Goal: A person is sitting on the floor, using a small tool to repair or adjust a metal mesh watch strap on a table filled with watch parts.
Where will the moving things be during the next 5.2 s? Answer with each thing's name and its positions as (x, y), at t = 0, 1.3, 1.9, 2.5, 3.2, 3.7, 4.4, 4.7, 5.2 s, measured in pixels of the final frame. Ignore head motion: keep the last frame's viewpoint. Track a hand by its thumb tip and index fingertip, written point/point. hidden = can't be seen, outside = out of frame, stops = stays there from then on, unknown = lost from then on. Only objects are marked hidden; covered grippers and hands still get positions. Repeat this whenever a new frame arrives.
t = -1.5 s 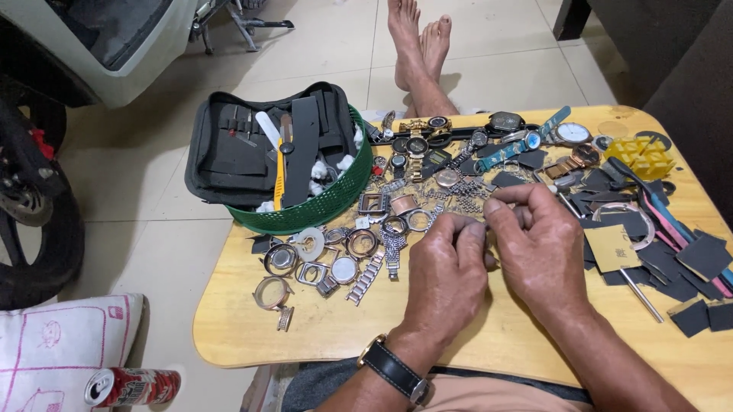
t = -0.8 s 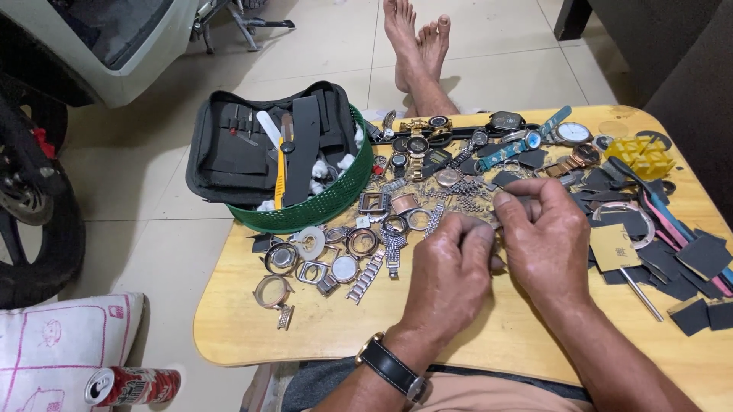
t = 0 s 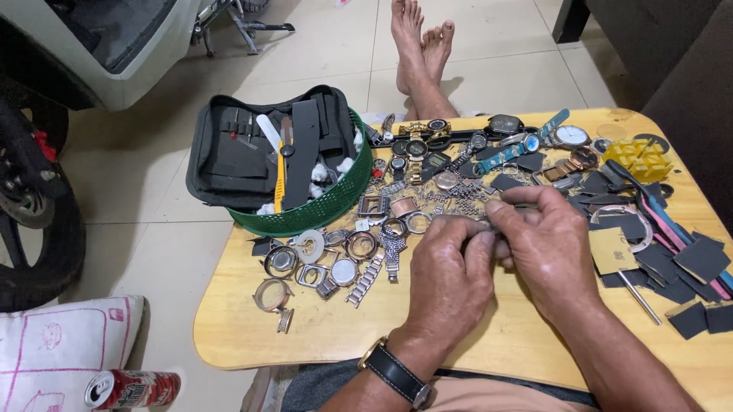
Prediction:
small dark sandpaper piece: hidden (492, 221) (502, 218) hidden hidden (495, 212) (499, 211) (509, 214) (504, 216)
left hand: (486, 239)/(491, 244) (477, 233)/(476, 209) (484, 229)/(490, 219) (488, 237)/(493, 238) (487, 239)/(496, 244) (490, 236)/(496, 235) (487, 237)/(493, 241) (496, 245)/(503, 248) (489, 239)/(494, 240)
right hand: (494, 210)/(501, 198) (495, 202)/(499, 200) (516, 194)/(514, 194) (497, 209)/(498, 202) (498, 201)/(496, 203) (500, 199)/(495, 194) (509, 206)/(494, 201) (514, 199)/(504, 197) (515, 212)/(495, 195)

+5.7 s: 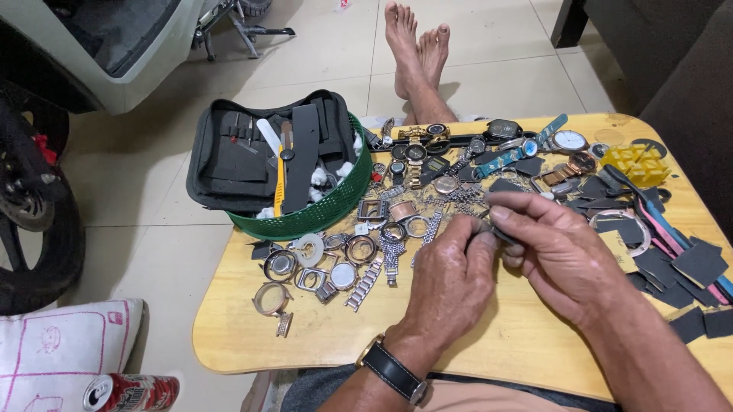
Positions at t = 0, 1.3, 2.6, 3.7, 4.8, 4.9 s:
silver metal watch case: (488, 225) (506, 228) (487, 228) (494, 229) (503, 229) (496, 226)
small dark sandpaper piece: (503, 233) (506, 205) hidden (501, 226) stops
left hand: (487, 239)/(491, 247) (503, 250)/(504, 250) (492, 241)/(489, 253) (492, 243)/(492, 254) (499, 248)/(501, 258) (493, 244)/(498, 250)
right hand: (503, 216)/(486, 201) (507, 193)/(494, 191) (494, 214)/(494, 198) (502, 211)/(494, 202) (507, 197)/(507, 194) (506, 203)/(499, 196)

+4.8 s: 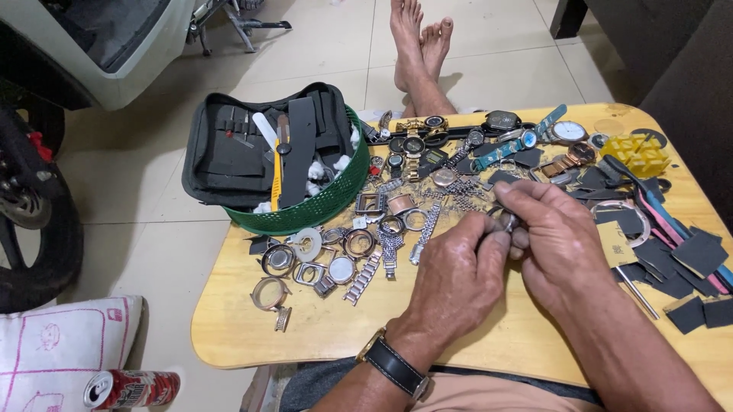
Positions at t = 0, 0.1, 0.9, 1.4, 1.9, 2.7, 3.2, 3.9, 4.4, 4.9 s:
right hand: (508, 188)/(507, 185) (506, 194)/(498, 187) (505, 188)/(501, 191) (504, 205)/(494, 193) (510, 203)/(499, 192) (504, 192)/(499, 188) (504, 191)/(495, 192) (507, 194)/(499, 193) (508, 191)/(496, 191) (505, 186)/(500, 186)

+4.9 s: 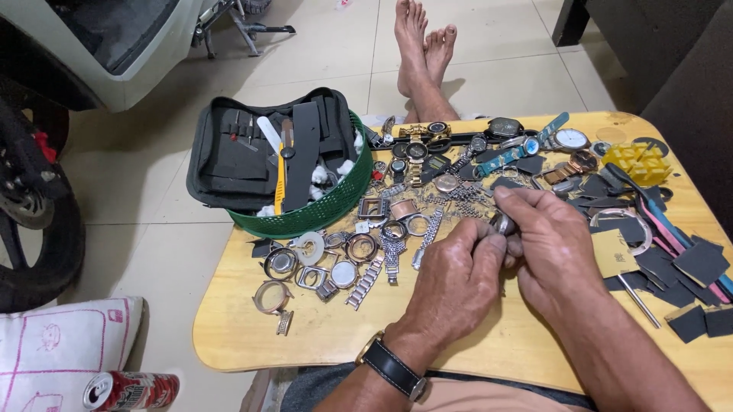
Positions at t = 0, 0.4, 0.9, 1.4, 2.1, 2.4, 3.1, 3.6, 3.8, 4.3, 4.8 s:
silver metal watch case: (502, 224) (504, 226) (500, 225) (495, 222) (497, 227) (492, 223) (490, 225) (486, 220) (488, 220) (487, 224) (492, 221)
left hand: (496, 243)/(498, 256) (498, 248)/(501, 257) (495, 240)/(501, 253) (486, 236)/(493, 252) (486, 234)/(495, 247) (485, 235)/(490, 248) (487, 232)/(489, 252) (483, 232)/(483, 249) (485, 232)/(485, 250) (473, 228)/(489, 244) (477, 229)/(491, 246)
right hand: (505, 192)/(499, 193) (505, 197)/(498, 198) (508, 204)/(504, 193) (509, 200)/(499, 203) (509, 204)/(510, 196) (503, 200)/(504, 203) (496, 205)/(494, 200) (496, 203)/(495, 201) (497, 196)/(498, 199) (495, 200)/(497, 203) (509, 201)/(508, 195)

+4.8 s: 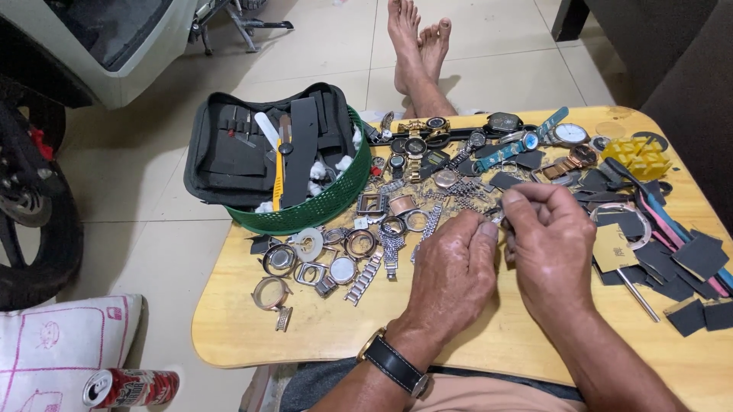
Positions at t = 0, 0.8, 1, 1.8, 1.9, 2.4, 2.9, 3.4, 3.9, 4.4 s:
right hand: (512, 196)/(510, 191) (510, 192)/(513, 199) (504, 197)/(512, 204) (505, 199)/(500, 192) (504, 201)/(500, 191) (501, 201)/(500, 198) (498, 192)/(497, 185) (502, 191)/(489, 184) (502, 192)/(490, 183) (492, 189)/(498, 193)

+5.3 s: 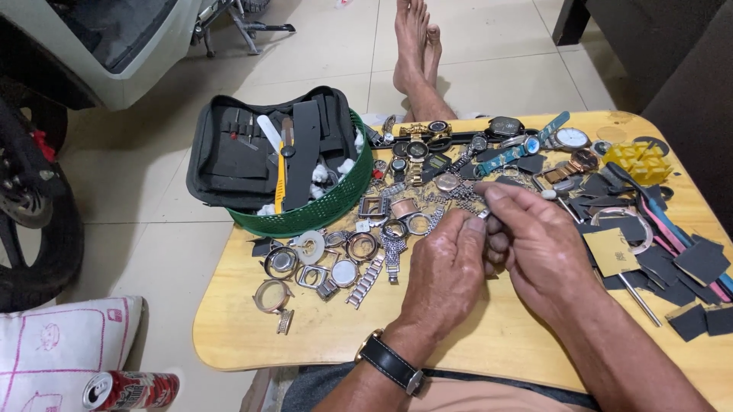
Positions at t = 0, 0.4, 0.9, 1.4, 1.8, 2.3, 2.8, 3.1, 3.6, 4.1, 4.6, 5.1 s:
right hand: (494, 197)/(477, 187) (496, 189)/(495, 188) (488, 196)/(488, 194) (500, 193)/(498, 192) (493, 198)/(489, 191) (504, 188)/(497, 181) (494, 198)/(491, 196) (498, 195)/(501, 194) (508, 203)/(503, 197) (497, 193)/(503, 189) (497, 196)/(500, 186) (506, 194)/(508, 189)

